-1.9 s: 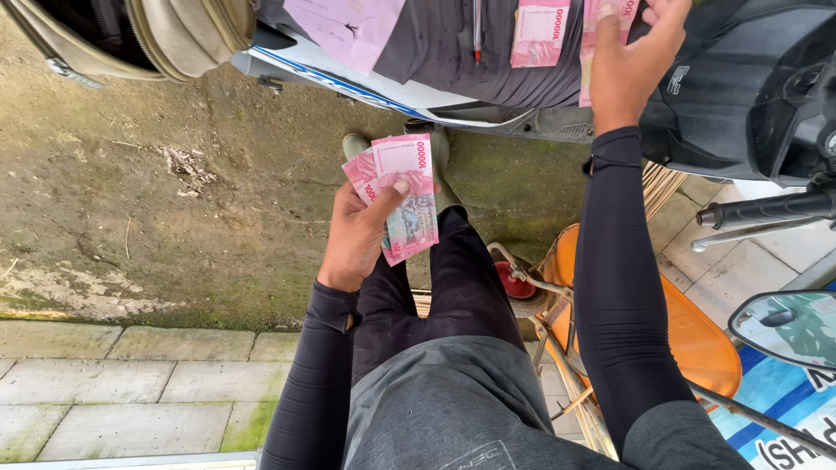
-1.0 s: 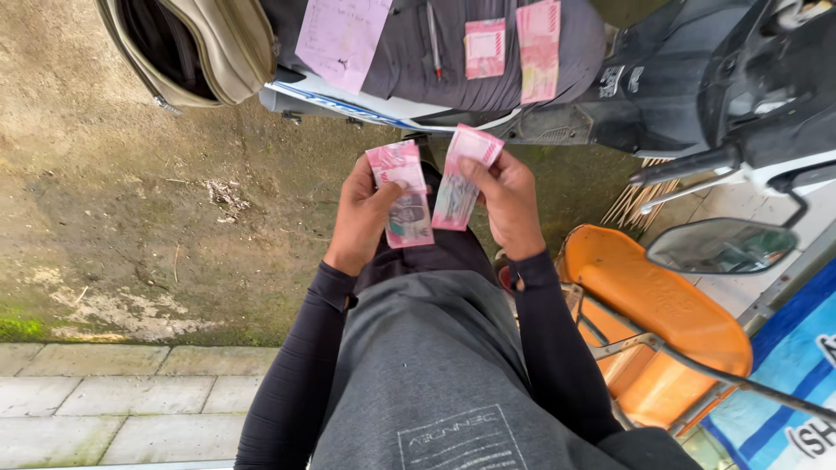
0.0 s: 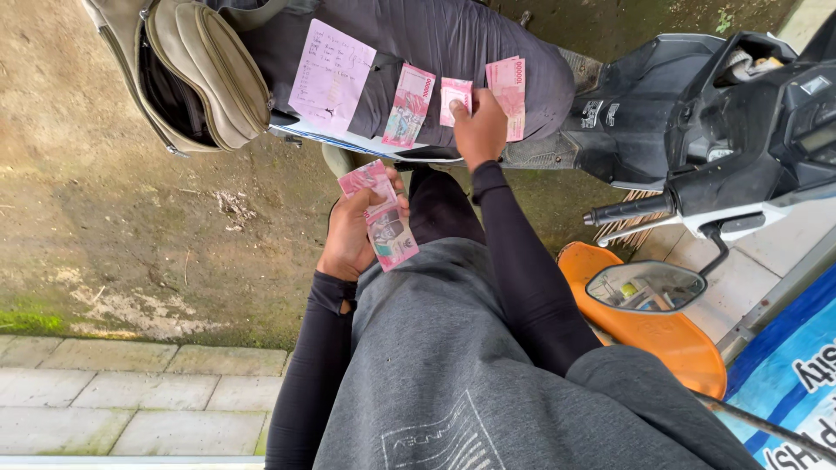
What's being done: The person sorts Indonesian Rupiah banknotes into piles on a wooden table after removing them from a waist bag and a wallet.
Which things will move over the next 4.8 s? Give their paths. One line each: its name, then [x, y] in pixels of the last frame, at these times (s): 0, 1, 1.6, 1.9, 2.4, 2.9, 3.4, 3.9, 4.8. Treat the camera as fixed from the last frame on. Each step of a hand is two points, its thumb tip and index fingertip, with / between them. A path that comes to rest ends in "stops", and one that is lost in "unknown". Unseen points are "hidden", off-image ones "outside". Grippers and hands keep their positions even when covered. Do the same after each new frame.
thick wad of pink banknotes: [380, 215] [291, 323] [275, 336] [282, 344] [325, 349] [272, 359] [282, 307] [241, 301] [302, 292]
left hand: [380, 197]/[393, 174] [340, 385]/[320, 252] [309, 408]/[300, 258] [323, 408]/[312, 274] [326, 392]/[343, 327] [254, 371]/[317, 251] [224, 234]/[287, 212] [198, 233]/[239, 204] [299, 279]/[290, 255]
right hand: [455, 105]/[468, 103] [338, 408]/[363, 270] [363, 360]/[341, 335] [342, 346]/[340, 325] [452, 312]/[427, 293] [434, 271]/[401, 278] [288, 363]/[317, 312] [257, 390]/[289, 379] [408, 105]/[422, 110]

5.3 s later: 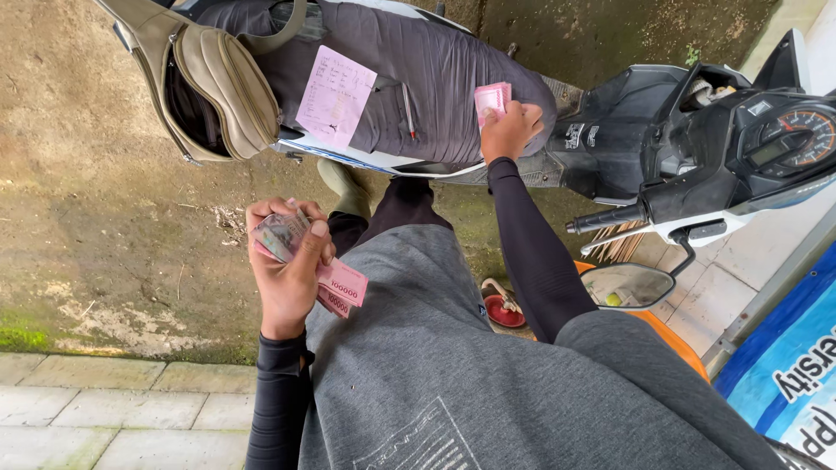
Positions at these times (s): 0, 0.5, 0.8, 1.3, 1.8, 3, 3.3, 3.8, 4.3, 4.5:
beige waist bag: [216, 91] [216, 91] [216, 91] [216, 91] [216, 91] [216, 91] [216, 91] [216, 91] [216, 91] [201, 68]
pink handwritten paper slip: [336, 97] [336, 97] [336, 97] [336, 97] [336, 97] [360, 111] [337, 122] [170, 95] [196, 109] [192, 93]
red-tipped pen: [409, 111] [409, 111] [409, 111] [409, 111] [409, 111] [409, 111] [370, 148] [195, 143] [166, 188] [152, 156]
thick wad of pink banknotes: [308, 264] [293, 269] [284, 262] [259, 230] [224, 255] outside outside outside outside outside
small stack of pink banknotes: [499, 107] [488, 109] [458, 120] hidden hidden hidden hidden hidden hidden hidden
small stack of pink banknotes: [489, 107] [490, 109] [469, 119] hidden hidden hidden hidden hidden hidden hidden
left hand: [320, 227]/[291, 214] [286, 229]/[266, 219] [275, 233]/[252, 205] [269, 219]/[264, 188] [186, 223]/[175, 200] outside outside outside outside outside
right hand: [489, 117]/[504, 113] [491, 110]/[500, 110] [458, 106]/[465, 104] [284, 242]/[257, 196] [222, 244]/[238, 232] [375, 118]/[389, 142] [331, 139]/[343, 156] [150, 121]/[166, 143] [182, 131]/[188, 152] [195, 78]/[210, 127]

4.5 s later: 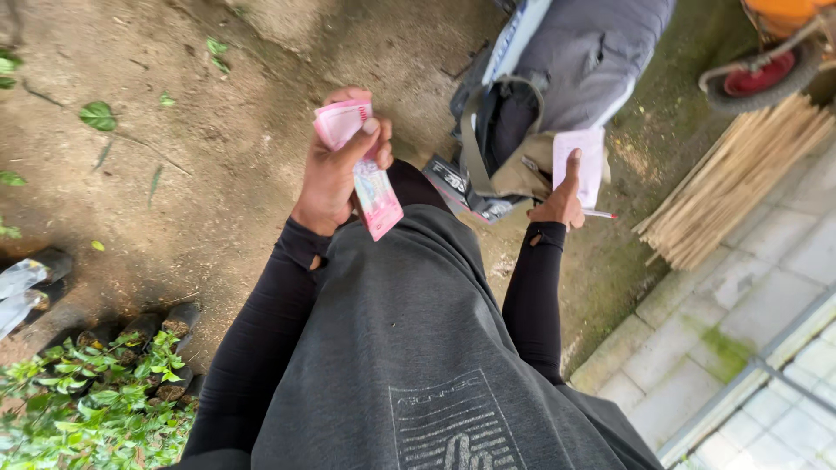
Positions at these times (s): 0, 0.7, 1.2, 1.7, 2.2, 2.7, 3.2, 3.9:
beige waist bag: [525, 167] outside outside hidden outside outside outside outside
pink handwritten paper slip: [577, 164] outside outside hidden hidden outside outside outside
red-tipped pen: [596, 213] hidden hidden hidden hidden outside hidden hidden
thick wad of pink banknotes: [361, 167] outside outside hidden hidden hidden hidden outside
left hand: [373, 125]/[363, 95] outside outside unknown
right hand: [579, 154]/[574, 179] [513, 9]/[538, 37] outside unknown

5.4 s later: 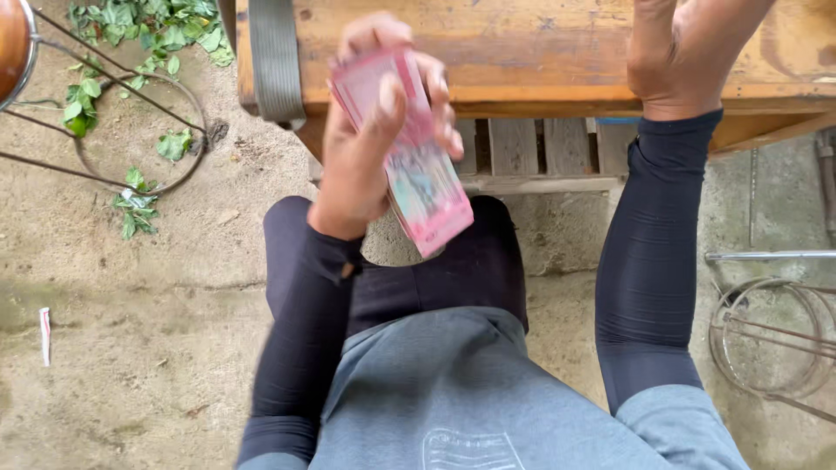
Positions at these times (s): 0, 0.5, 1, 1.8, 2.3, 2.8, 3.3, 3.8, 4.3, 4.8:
thick wad of pink banknotes: [402, 150] [425, 260] [430, 270] [418, 282] [408, 275] [410, 277] [384, 279] [392, 281] [406, 285] [399, 282]
pile of pink and blue banknotes: hidden hidden hidden [479, 283] [458, 282] [463, 277] [452, 301] [463, 274] [447, 298] [442, 300]
left hand: [390, 83]/[414, 63] [430, 230]/[417, 198] [439, 270]/[452, 263] [442, 277]/[443, 271] [444, 280]/[439, 265] [423, 270]/[432, 265] [415, 285]/[405, 254] [429, 289]/[410, 251] [431, 286]/[416, 263] [418, 281]/[410, 263]

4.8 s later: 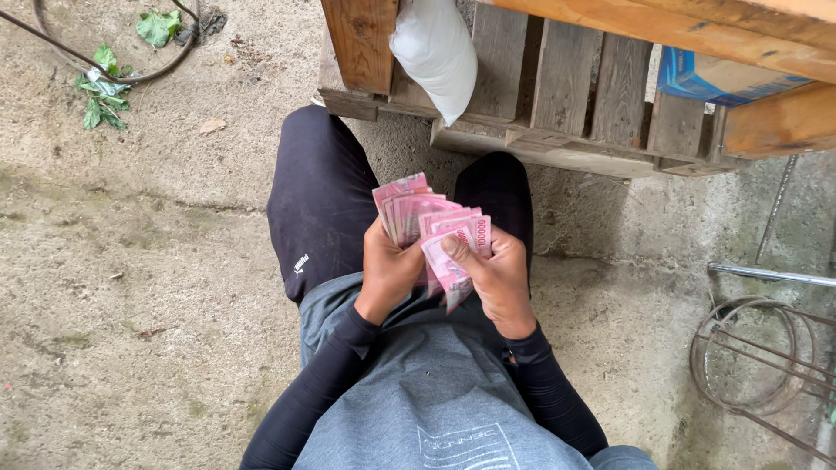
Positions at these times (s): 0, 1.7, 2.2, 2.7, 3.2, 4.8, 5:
thick wad of pink banknotes: [409, 222] [399, 232] [403, 230] [405, 230] [397, 221] [355, 217] [362, 223]
pile of pink and blue banknotes: [456, 251] outside stops
pile of pink and yellow banknotes: hidden hidden [479, 214] [469, 241] [454, 240] hidden outside
left hand: [432, 225]/[426, 202] [401, 219]/[413, 202] [434, 226]/[426, 204] [414, 217]/[423, 192] [418, 213]/[422, 206] [390, 221]/[373, 186] [374, 212]/[376, 186]
right hand: [452, 242]/[451, 233] outside [489, 194]/[487, 188] [476, 216]/[470, 212] [451, 225]/[449, 213] unknown

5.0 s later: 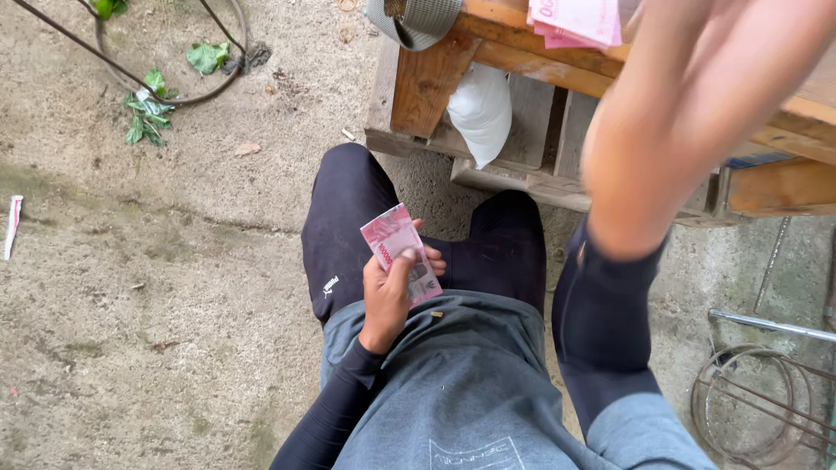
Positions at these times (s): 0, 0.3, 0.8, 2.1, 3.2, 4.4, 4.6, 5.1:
thick wad of pink banknotes: [402, 256] [420, 245] [444, 250] [422, 258] [414, 255] [416, 240] [437, 212] hidden
pile of pink banknotes: hidden hidden hidden [467, 266] [484, 259] outside outside outside
left hand: [416, 247]/[416, 222] [434, 247]/[438, 235] [468, 267]/[458, 247] [455, 270]/[443, 240] [451, 263]/[440, 253] [452, 247]/[431, 214] [467, 222]/[451, 196] [528, 228]/[523, 224]
right hand: [573, 62]/[610, 43] [436, 245]/[462, 216] [467, 245]/[474, 236] [472, 256]/[468, 244] [478, 255]/[473, 247] outside outside outside

